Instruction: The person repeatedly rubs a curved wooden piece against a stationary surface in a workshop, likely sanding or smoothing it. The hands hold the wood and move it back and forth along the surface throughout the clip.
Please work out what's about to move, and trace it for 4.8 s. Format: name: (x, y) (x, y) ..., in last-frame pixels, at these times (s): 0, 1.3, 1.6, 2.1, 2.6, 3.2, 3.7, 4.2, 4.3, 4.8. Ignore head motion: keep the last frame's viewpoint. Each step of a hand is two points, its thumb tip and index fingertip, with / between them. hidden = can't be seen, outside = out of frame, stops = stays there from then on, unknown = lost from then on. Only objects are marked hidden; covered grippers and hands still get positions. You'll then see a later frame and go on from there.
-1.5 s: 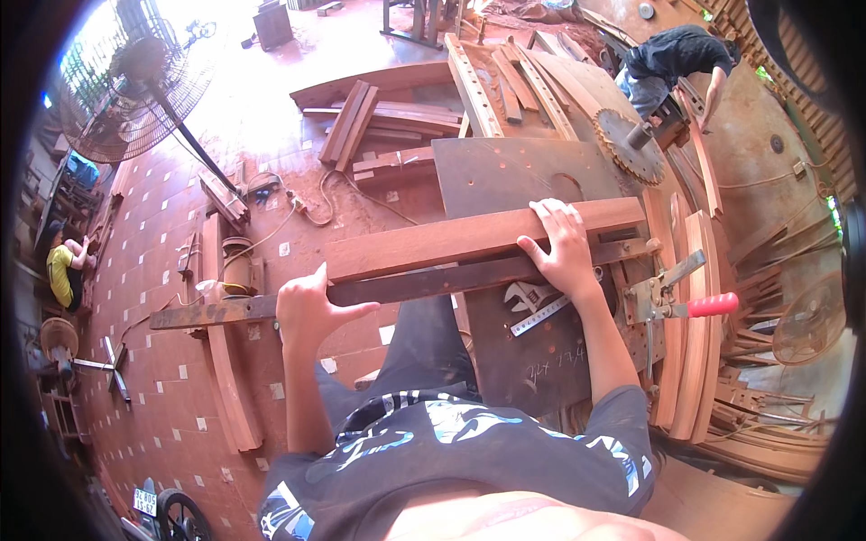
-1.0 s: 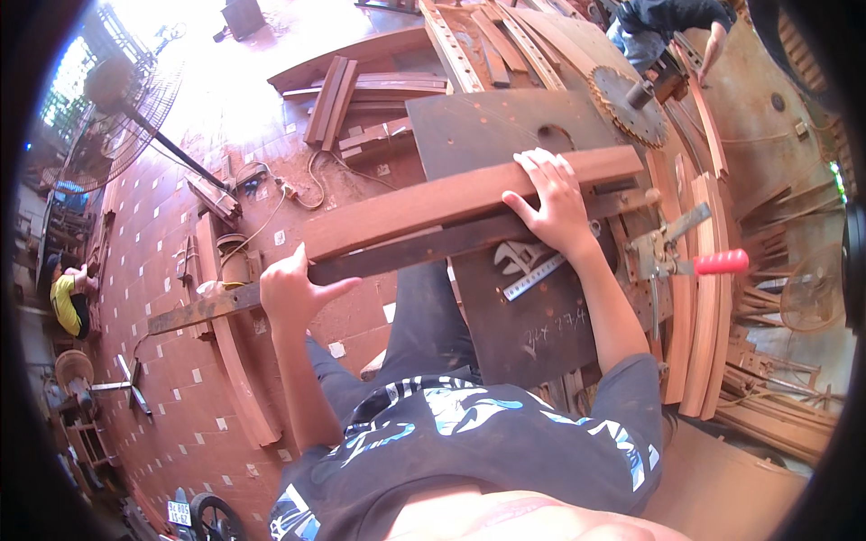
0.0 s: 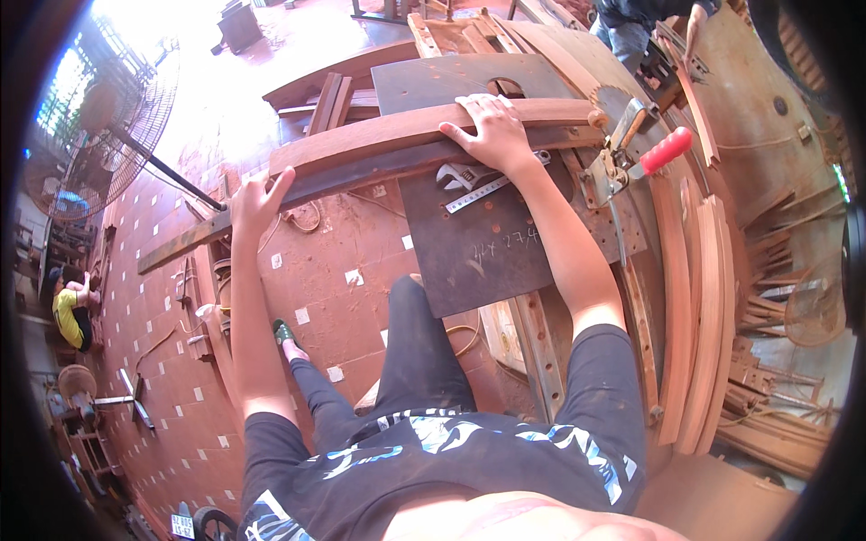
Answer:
curved reddish wooden piece: (428, 124) (430, 123) (425, 131) (418, 137) (412, 138) (407, 136) (408, 133) (410, 137) (411, 136) (411, 120)
dark metal sliding saw table with fence and clamp: (474, 160) (475, 159) (476, 157) (459, 155) stops
left hand: (292, 170)/(274, 188) (287, 153)/(289, 160) (296, 160)/(293, 172) (293, 170)/(295, 173) (290, 174)/(275, 145) (287, 173)/(285, 153) (259, 152)/(268, 182) (246, 150)/(246, 189) (249, 151)/(255, 186) (273, 153)/(281, 171)
right hand: (441, 129)/(464, 99) (474, 118)/(473, 97) (479, 122)/(479, 102) (477, 126)/(477, 107) (477, 137)/(479, 104) (489, 127)/(485, 105) (481, 126)/(480, 97) stops

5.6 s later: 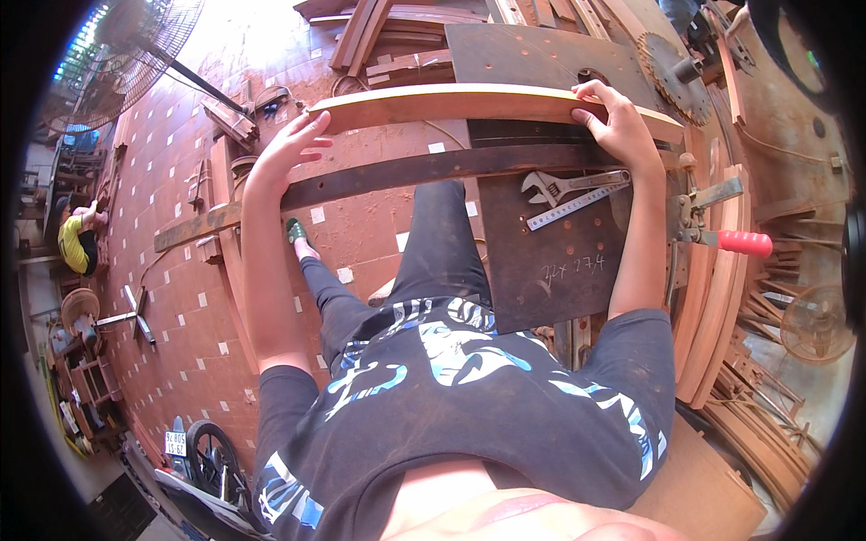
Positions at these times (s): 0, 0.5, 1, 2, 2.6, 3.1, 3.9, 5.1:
curved reddish wooden piece: (492, 103) (495, 110) (493, 111) (497, 128) (509, 127) (510, 116) (511, 101) (515, 96)
left hand: (325, 110)/(328, 117) (331, 134)/(325, 118) (318, 122)/(324, 128) (356, 154)/(329, 129) (334, 163)/(319, 127) (324, 141)/(299, 116) (328, 112)/(300, 120) (328, 108)/(308, 118)
right hand: (576, 111)/(582, 93) (582, 123)/(567, 89) (581, 124)/(566, 88) (561, 114)/(570, 109) (565, 115)/(568, 109) (567, 106)/(568, 102) (567, 96)/(568, 87) (566, 93)/(568, 85)

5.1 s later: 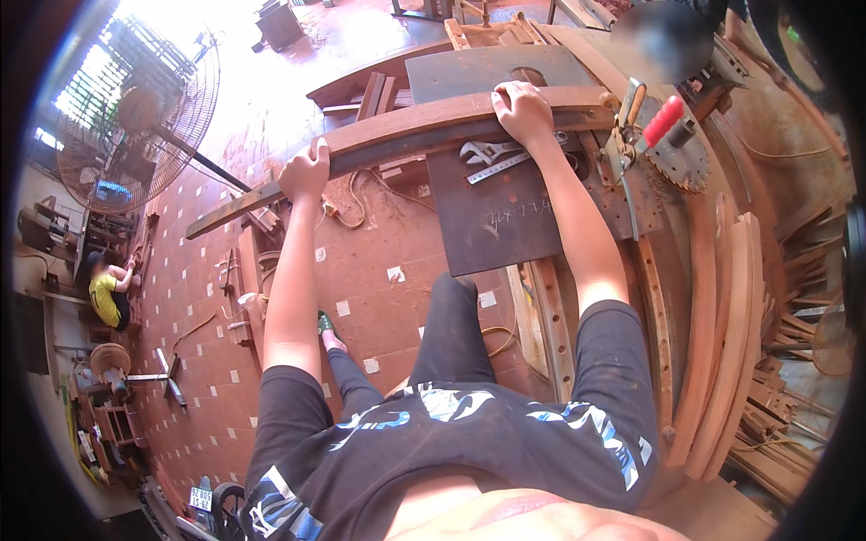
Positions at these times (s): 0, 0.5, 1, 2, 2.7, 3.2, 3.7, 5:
curved reddish wooden piece: (457, 111) (452, 122) (449, 132) (447, 131) (458, 117) (461, 107) (463, 98) (463, 116)
dark metal sliding saw table with fence and clamp: (492, 138) (498, 146) (494, 161) (491, 161) (497, 144) (497, 135) (494, 129) (502, 144)
left hand: (322, 143)/(311, 156) (324, 149)/(316, 166) (322, 165)/(320, 185) (357, 207)/(317, 170) (358, 182)/(316, 151) (354, 172)/(309, 147) (349, 168)/(309, 148) (364, 179)/(325, 165)
right hand: (495, 95)/(498, 92) (498, 105)/(500, 100) (504, 117)/(505, 104) (496, 115)/(501, 105) (495, 100)/(501, 97) (492, 92)/(498, 87) (491, 85)/(494, 78) (502, 102)/(508, 92)

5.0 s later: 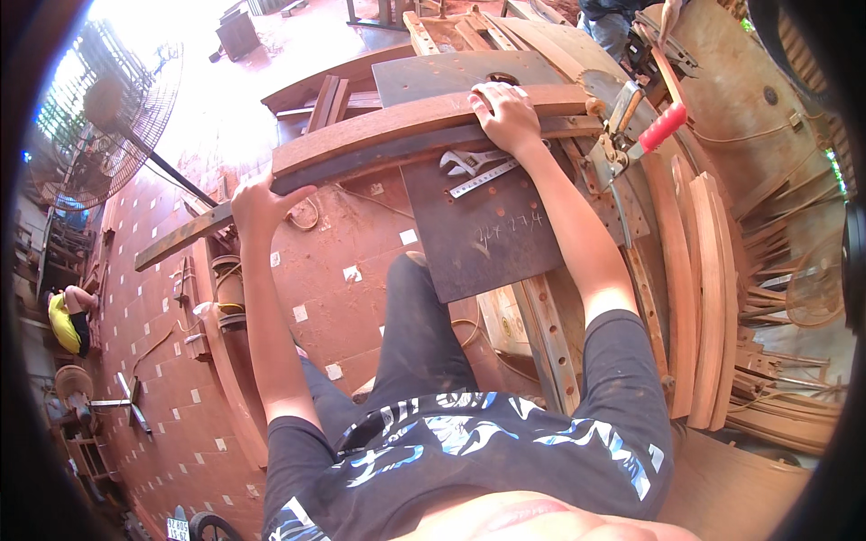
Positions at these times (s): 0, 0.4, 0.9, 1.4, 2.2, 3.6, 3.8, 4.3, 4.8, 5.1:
curved reddish wooden piece: (426, 115) (423, 122) (425, 133) (425, 133) (428, 122) (427, 100) (430, 98) (428, 103) (422, 116) (424, 120)
dark metal sliding saw table with fence and clamp: (471, 146) (471, 150) (463, 153) (463, 154) (469, 150) (462, 131) (463, 130) (461, 133) (465, 145) (467, 148)
left hand: (313, 192)/(269, 177) (317, 200)/(269, 170) (319, 215)/(274, 179) (317, 212)/(274, 176) (311, 199)/(267, 164) (299, 177)/(250, 163) (298, 177)/(248, 158) (304, 181)/(261, 164) (311, 191)/(269, 177) (314, 199)/(272, 171)
right hand: (472, 99)/(477, 87) (475, 105)/(480, 95) (483, 109)/(488, 108) (482, 109)/(486, 106) (475, 100)/(483, 96) (467, 77)/(475, 73) (468, 76)/(476, 72) (473, 87)/(480, 81) (468, 99)/(480, 86) (474, 105)/(485, 94)

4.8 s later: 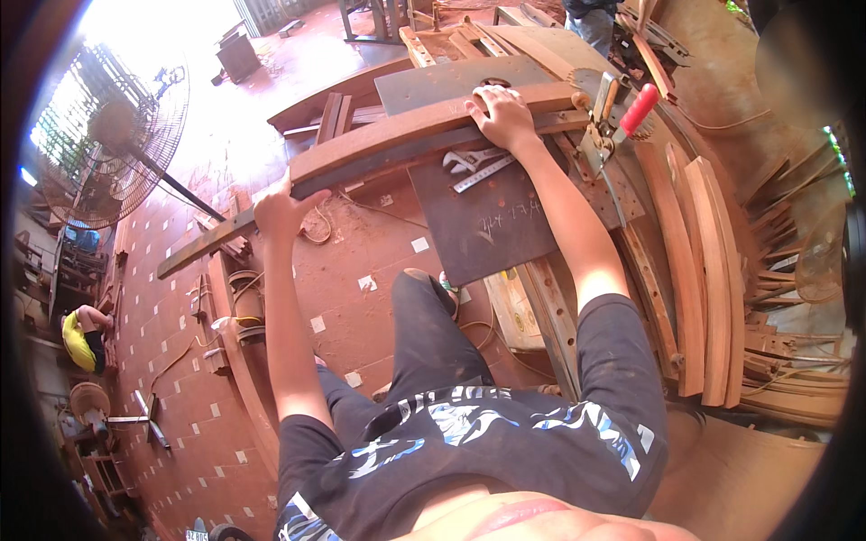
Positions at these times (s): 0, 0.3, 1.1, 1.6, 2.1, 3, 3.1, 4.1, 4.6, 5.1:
left hand: (329, 195)/(288, 185) (332, 202)/(292, 179) (334, 221)/(288, 193) (334, 216)/(287, 189) (334, 201)/(288, 177) (333, 197)/(289, 156) (328, 196)/(284, 156) (336, 196)/(293, 173) (337, 204)/(293, 193) (335, 220)/(295, 195)
right hand: (469, 104)/(479, 91) (475, 108)/(484, 98) (479, 117)/(487, 104) (479, 114)/(490, 105) (481, 105)/(491, 101) (474, 84)/(483, 84) (475, 83)/(484, 83) (488, 90)/(488, 84) (486, 103)/(485, 95) (487, 118)/(488, 106)

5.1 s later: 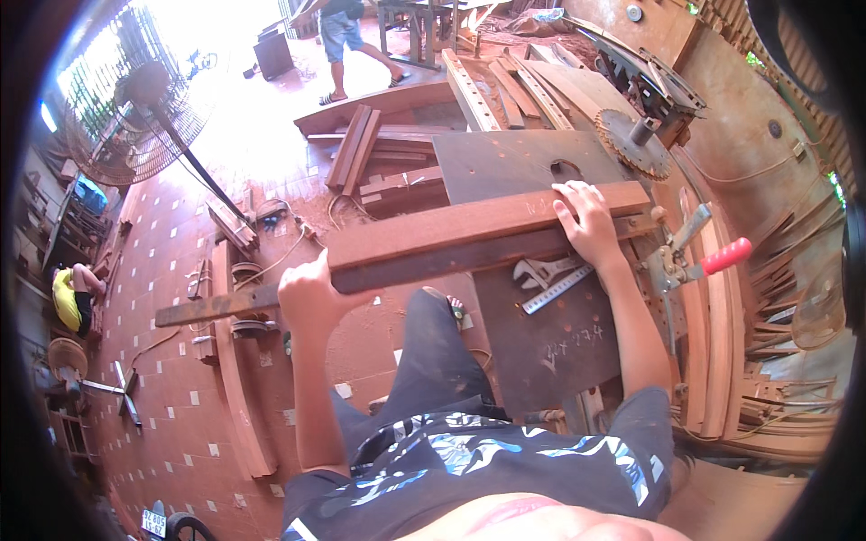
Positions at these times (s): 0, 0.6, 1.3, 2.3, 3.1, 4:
curved reddish wooden piece: (490, 218) (491, 225) (494, 212) (503, 187) (506, 181) (491, 204)
dark metal sliding saw table with fence and clamp: (536, 252) (536, 255) (537, 245) (546, 223) (542, 212) (538, 237)
left hand: (376, 293)/(332, 254) (378, 303)/(331, 260) (373, 286)/(333, 251) (366, 259)/(312, 234) (363, 252)/(307, 217) (379, 271)/(327, 249)
right hand: (559, 204)/(559, 189) (559, 220)/(562, 192) (556, 204)/(558, 179) (558, 174)/(555, 160) (560, 159)/(564, 153) (560, 187)/(564, 175)

